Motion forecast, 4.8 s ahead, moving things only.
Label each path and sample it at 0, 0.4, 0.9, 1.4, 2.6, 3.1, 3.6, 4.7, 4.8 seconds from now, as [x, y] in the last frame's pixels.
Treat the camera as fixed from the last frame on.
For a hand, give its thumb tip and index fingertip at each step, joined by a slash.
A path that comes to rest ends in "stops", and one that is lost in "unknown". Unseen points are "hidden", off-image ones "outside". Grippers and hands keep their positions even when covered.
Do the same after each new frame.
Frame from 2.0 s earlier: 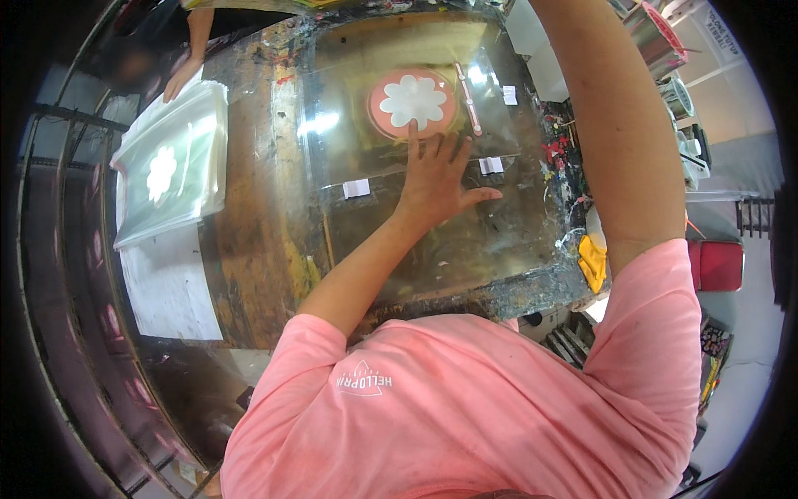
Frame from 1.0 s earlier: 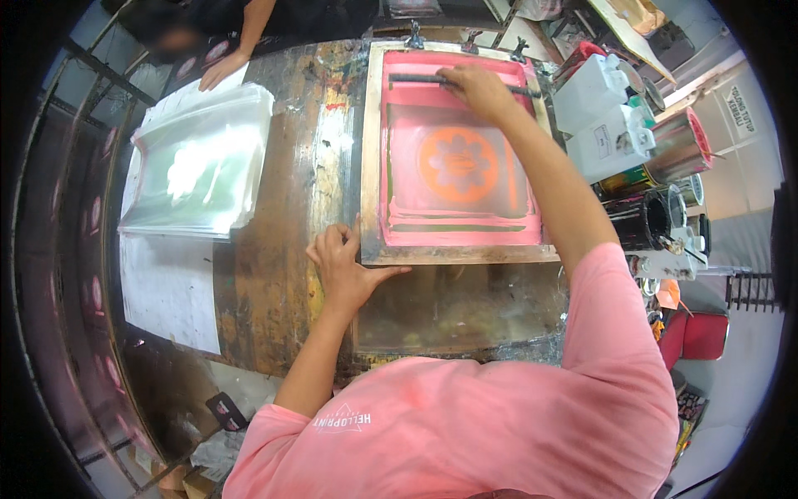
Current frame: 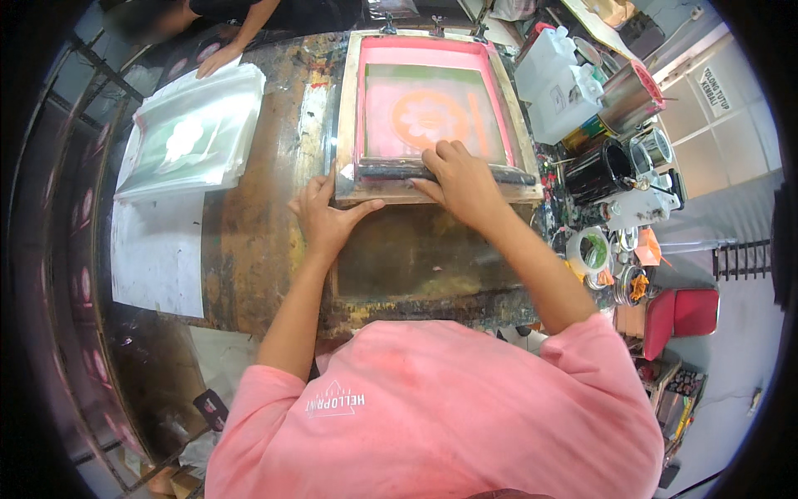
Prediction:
wooden screen printing frame with pink ink: [431, 115] [449, 38] [448, 15] outside [418, 19] hidden hidden [410, 38] [409, 36]
dark squeegee: [446, 172] [466, 25] hidden hidden hidden hidden hidden hidden hidden
clear plastic sheet with flower print: hidden [428, 125] [407, 100] [239, 80] hidden hidden hidden hidden hidden
clear plastic sheet with flower print: [185, 137] [185, 137] [185, 137] [183, 144] [409, 114] [427, 126] stops
left hand: [379, 206]/[334, 174] [388, 154]/[327, 112] [331, 106]/[308, 83] [192, 129]/[162, 117] [477, 204]/[453, 141] [493, 220]/[469, 162] [466, 178]/[443, 140] [476, 235]/[452, 172] [476, 235]/[453, 173]
right hand: [414, 179]/[429, 162] [425, 5]/[463, 23] outside outside outside unknown

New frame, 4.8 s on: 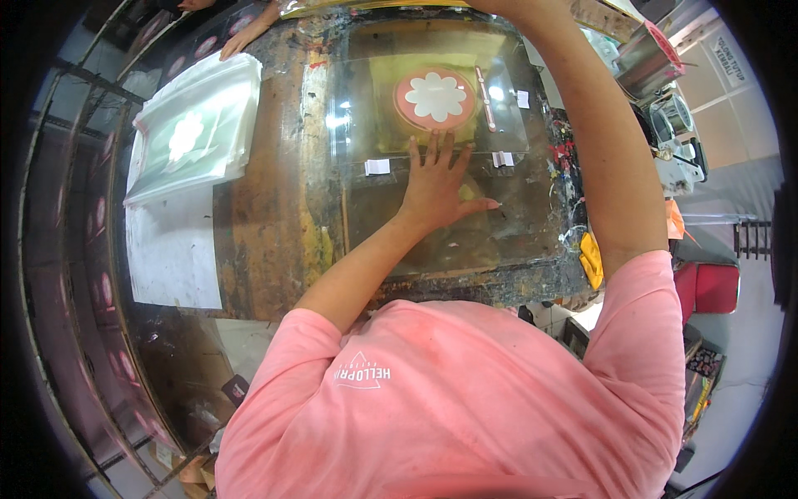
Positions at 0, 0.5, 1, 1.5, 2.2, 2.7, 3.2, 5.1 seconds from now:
wooden screen printing frame with pink ink: [399, 4] [441, 38] [439, 90] [437, 88] [436, 3] outside outside hidden
dark squeegee: hidden [462, 37] [455, 160] [438, 52] outside outside outside hidden
clear plastic sheet with flower print: [434, 96] [435, 97] [435, 97] [435, 97] [435, 97] [414, 69] [259, 60] hidden
clear plastic sheet with flower print: [186, 136] [186, 136] [186, 136] [186, 136] [186, 136] [186, 136] [187, 134] [435, 97]
left hand: [493, 208]/[466, 143] [381, 103]/[336, 81] [394, 200]/[351, 166] [393, 202]/[347, 162] [397, 139]/[327, 96] [336, 86]/[312, 67] [194, 118]/[174, 106] [507, 198]/[489, 129]
right hand: outside [410, 30]/outside [435, 174]/[434, 149] [413, 63]/[423, 55] outside outside outside outside

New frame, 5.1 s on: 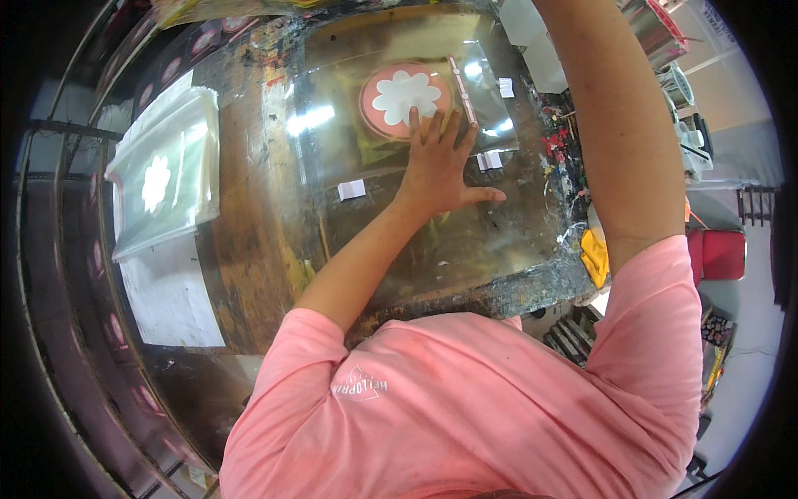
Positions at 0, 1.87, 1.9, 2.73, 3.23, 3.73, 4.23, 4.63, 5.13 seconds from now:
wooden screen printing frame with pink ink: hidden [409, 86] [407, 80] outside outside outside outside [370, 13] [405, 50]
dark squeegee: hidden [439, 144] [437, 133] [388, 6] outside outside outside outside [422, 43]
clear plastic sheet with flower print: [407, 97] hidden hidden [290, 84] [200, 109] [200, 109] hidden hidden hidden
clear plastic sheet with flower print: [156, 183] [156, 183] [156, 183] [156, 183] [150, 190] [212, 146] [398, 90] [406, 98] [401, 117]
left hand: [498, 202]/[471, 126] [353, 188]/[312, 158] [344, 181]/[308, 149] [197, 148]/[178, 132] [173, 195]/[148, 184] [272, 157]/[259, 148] [495, 200]/[467, 120] [502, 205]/[479, 129] [331, 143]/[284, 105]
right hand: outside [396, 160]/[414, 131] [396, 154]/[414, 124] outside outside outside outside unknown

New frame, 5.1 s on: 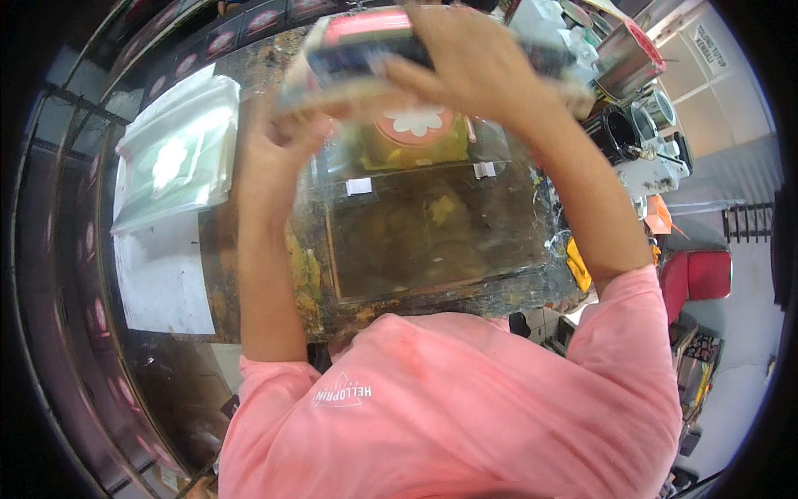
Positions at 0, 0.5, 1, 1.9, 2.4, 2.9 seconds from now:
wooden screen printing frame with pink ink: [424, 62] [415, 110] [418, 105] outside outside outside
dark squeegee: [439, 57] [432, 149] [419, 86] [403, 8] outside outside
clear plastic sheet with flower print: [415, 117] hidden hidden [412, 96] [223, 100] [223, 100]
left hand: [353, 133]/[311, 99] [377, 222]/[331, 188] [375, 217]/[323, 176] [354, 116]/[319, 93] [163, 159]/[143, 150] [205, 157]/[204, 148]
right hand: [393, 57]/[420, 36] [412, 166]/[412, 143] [392, 96]/[401, 82] outside outside outside

